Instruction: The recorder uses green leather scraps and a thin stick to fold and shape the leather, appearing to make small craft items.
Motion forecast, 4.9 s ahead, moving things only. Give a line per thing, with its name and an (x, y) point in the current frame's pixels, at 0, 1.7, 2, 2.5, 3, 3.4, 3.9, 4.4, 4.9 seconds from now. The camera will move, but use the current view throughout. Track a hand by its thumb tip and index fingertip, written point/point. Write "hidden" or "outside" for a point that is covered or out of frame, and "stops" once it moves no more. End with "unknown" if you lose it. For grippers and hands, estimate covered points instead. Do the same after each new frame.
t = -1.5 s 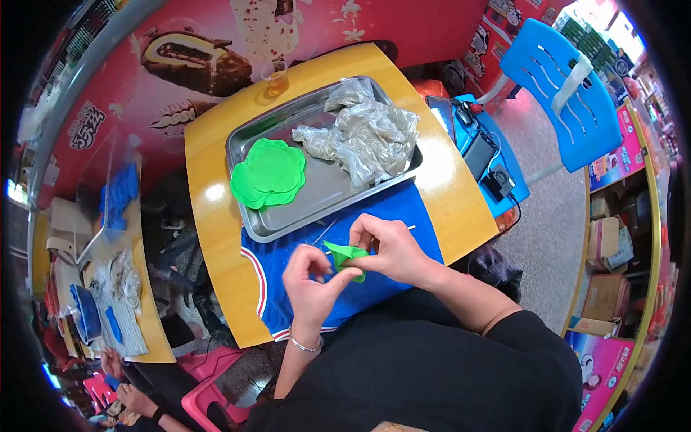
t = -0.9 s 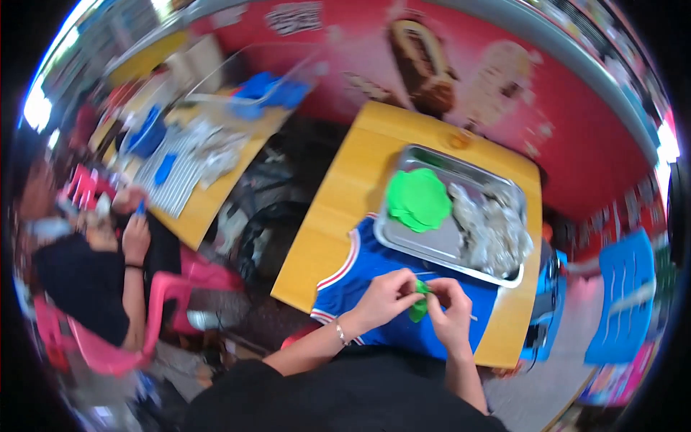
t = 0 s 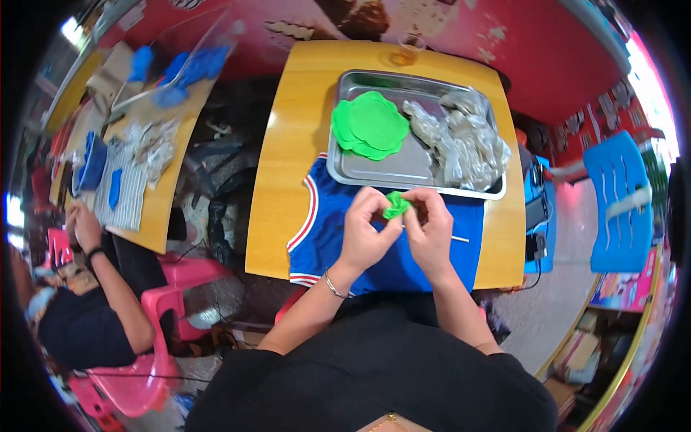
green fabric pouch piece: (395, 205) (405, 192) (399, 193) (395, 196) (396, 209) (395, 211) (394, 216) (392, 225) (388, 231)
left hand: (402, 213)/(393, 211) (411, 205)/(406, 202) (400, 196)/(395, 189) (400, 202)/(397, 201) (400, 214)/(399, 198) (396, 212)/(396, 200) (395, 223)/(394, 221) (396, 232)/(391, 229) (380, 226)/(382, 229)
right hand: (411, 205)/(411, 196) (422, 198)/(427, 183) (412, 205)/(412, 194) (414, 201)/(416, 188) (415, 215)/(414, 197) (408, 219)/(412, 203) (414, 213)/(417, 200) (411, 216)/(414, 204) (405, 219)/(410, 208)

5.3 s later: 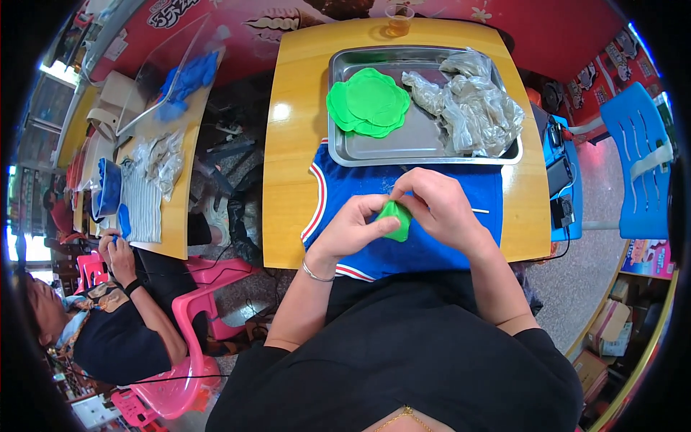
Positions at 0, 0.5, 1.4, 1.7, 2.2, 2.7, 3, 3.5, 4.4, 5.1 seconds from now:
green fabric pouch piece: (395, 220) (387, 197) (394, 199) (399, 195) (397, 188) (392, 193) (395, 190) (395, 186) (407, 184) (389, 177)
left hand: (402, 221)/(407, 216) (378, 196)/(386, 184) (389, 212)/(395, 202) (385, 199)/(395, 188) (389, 195)/(394, 190) (388, 192)/(389, 186) (398, 193)/(391, 178) (392, 185)/(389, 173) (403, 187)/(402, 183) (373, 180)/(381, 173)
right hand: (407, 197)/(406, 186) (405, 203)/(411, 192) (410, 181)/(410, 188) (417, 170)/(415, 187) (421, 175)/(426, 168) (409, 183)/(415, 185) (411, 184)/(414, 190) (405, 193)/(413, 187) (424, 164)/(420, 167) (553, 146)/(527, 135)

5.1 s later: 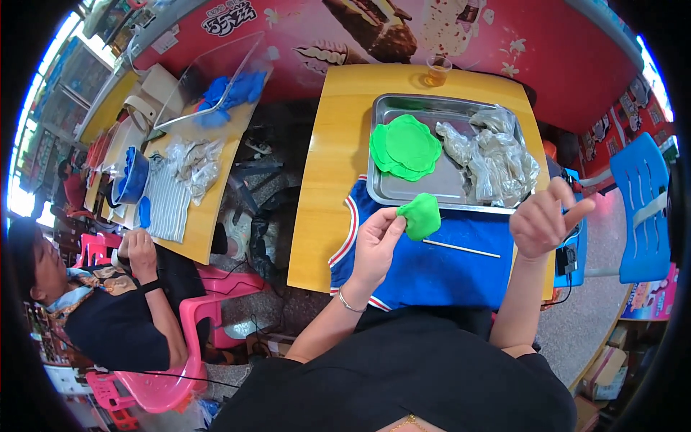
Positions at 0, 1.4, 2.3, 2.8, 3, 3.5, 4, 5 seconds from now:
green fabric pouch piece: (420, 216) (416, 222) (421, 212) (407, 221) (410, 230) (421, 237) (427, 247) (428, 260)
thin wooden stick: (461, 248) (461, 248) (461, 248) (457, 246) (461, 247) (457, 251) (448, 259) (451, 261)
left hand: (405, 217)/(413, 212) (403, 216)/(402, 220) (395, 214)/(392, 196) (398, 215)/(400, 208) (399, 219)/(405, 212) (416, 231)/(421, 222) (424, 235)/(431, 230) (439, 256)/(444, 240)
right hand: (559, 199)/(539, 189) (431, 216)/(432, 215) (437, 220)/(438, 217) (468, 245)/(472, 235) (468, 246)/(473, 239) (462, 251)/(460, 245) (450, 257)/(447, 252) (449, 259)/(448, 256)

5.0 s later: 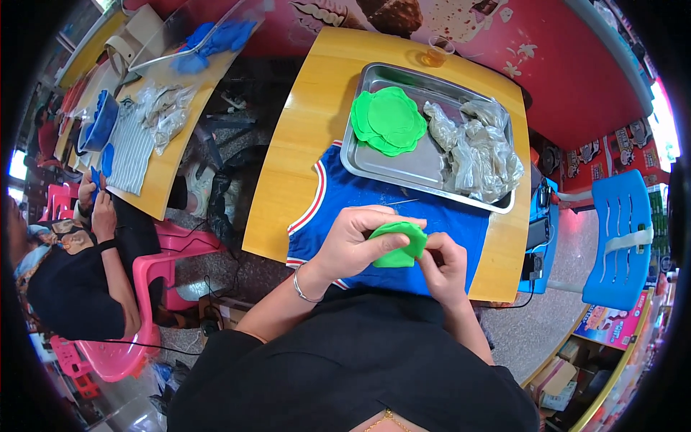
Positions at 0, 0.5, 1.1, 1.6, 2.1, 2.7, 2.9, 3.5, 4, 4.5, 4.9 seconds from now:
green fabric pouch piece: (398, 244) (399, 246) (409, 229) (405, 224) (398, 225) (424, 240) (425, 239) (414, 229) (412, 230) (411, 231) (403, 231)
thin wooden stick: (421, 247) (425, 245) (434, 240) (434, 231) (428, 233) hidden hidden hidden hidden hidden (428, 238)
left hand: (411, 242)/(419, 225) (415, 246)/(429, 231) (400, 213)/(422, 201) (396, 212)/(413, 194) (391, 198)/(409, 198) (407, 224)/(407, 220) (405, 227)/(404, 223) (406, 218)/(410, 209) (409, 218)/(415, 210) (408, 225)/(410, 217) (406, 221)/(414, 206)
right hand: (419, 246)/(419, 243) (422, 244)/(424, 242) (431, 242)/(433, 236) (432, 240)/(437, 232) (430, 238)/(432, 232) (425, 243)/(432, 241) (432, 249)/(437, 245) (431, 240)/(435, 239) (431, 239)/(435, 237) (433, 236)/(437, 232) (430, 234)/(434, 230)

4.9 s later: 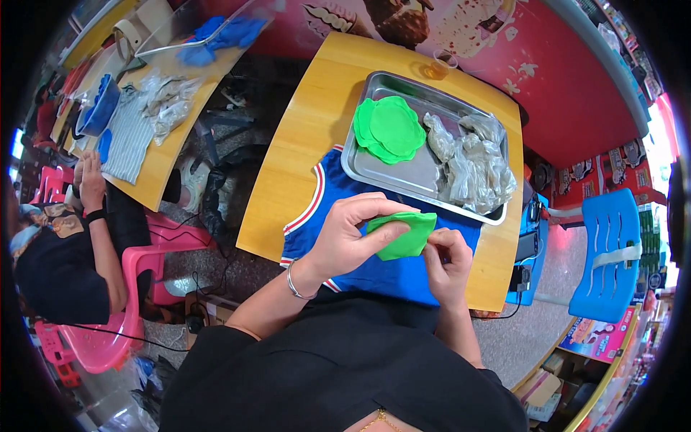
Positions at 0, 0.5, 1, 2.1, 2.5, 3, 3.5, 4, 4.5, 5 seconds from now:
green fabric pouch piece: (404, 235) (413, 236) (408, 232) (387, 228) (386, 222) (377, 229) (375, 233) (348, 224) (367, 248) (360, 187)
thin wooden stick: (425, 244) hidden hidden (417, 229) (420, 225) (408, 226) (397, 245) (399, 238) (415, 218) (415, 218)
left hand: (407, 226)/(415, 212) (411, 231)/(415, 221) (409, 225)/(414, 212) (393, 206)/(395, 201) (389, 194)/(398, 188) (386, 189)/(394, 200) (403, 202)/(398, 214) (364, 191)/(363, 199) (378, 222)/(378, 224) (366, 158)/(362, 141)
right hand: (427, 240)/(431, 237) (430, 241)/(434, 238) (427, 239)/(429, 236) (418, 231)/(420, 226) (424, 232)/(425, 227) (416, 236)/(419, 232) (409, 244)/(409, 243) (416, 243)/(416, 236) (390, 242)/(385, 225) (415, 152)/(427, 109)

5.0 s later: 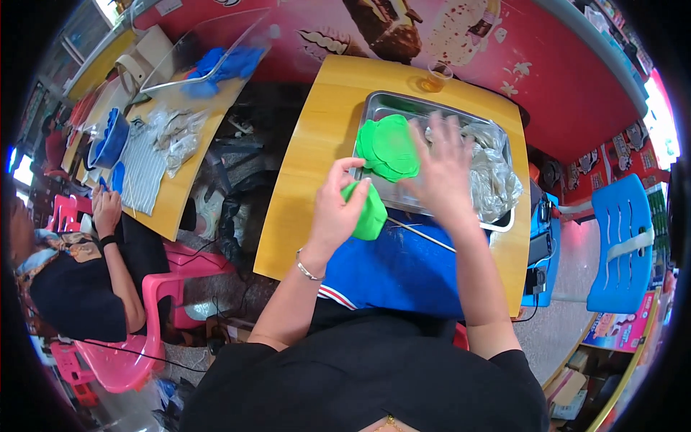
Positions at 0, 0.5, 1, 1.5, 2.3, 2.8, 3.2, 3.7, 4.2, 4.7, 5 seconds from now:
green fabric pouch piece: (367, 211) (393, 247) (385, 267) (369, 289) (398, 280) (393, 277) (387, 291) (387, 277) (396, 287) (389, 293) (389, 287)
small clear plastic bag of filling: (483, 194) (483, 194) (483, 194) (466, 193) (436, 235) (428, 241) (425, 238) (415, 240) (400, 231) (391, 237) (411, 245)
left hand: (370, 182)/(366, 166) (391, 230)/(394, 224) (398, 246)/(403, 243) (393, 251)/(376, 263) (423, 242)/(425, 234) (409, 228)/(411, 231) (421, 244)/(423, 233) (410, 225)/(410, 219) (423, 247)/(417, 227) (408, 237)/(409, 234) (416, 236)/(416, 233)
right hand: (418, 171)/(425, 128) (443, 252)/(445, 245) (469, 246)/(469, 244) (471, 188)/(480, 182) (448, 212)/(447, 204) (439, 223)/(436, 214) (441, 224)/(439, 219) (418, 254)/(425, 223) (404, 250)/(410, 239) (397, 261)/(400, 247) (412, 262)/(420, 248)

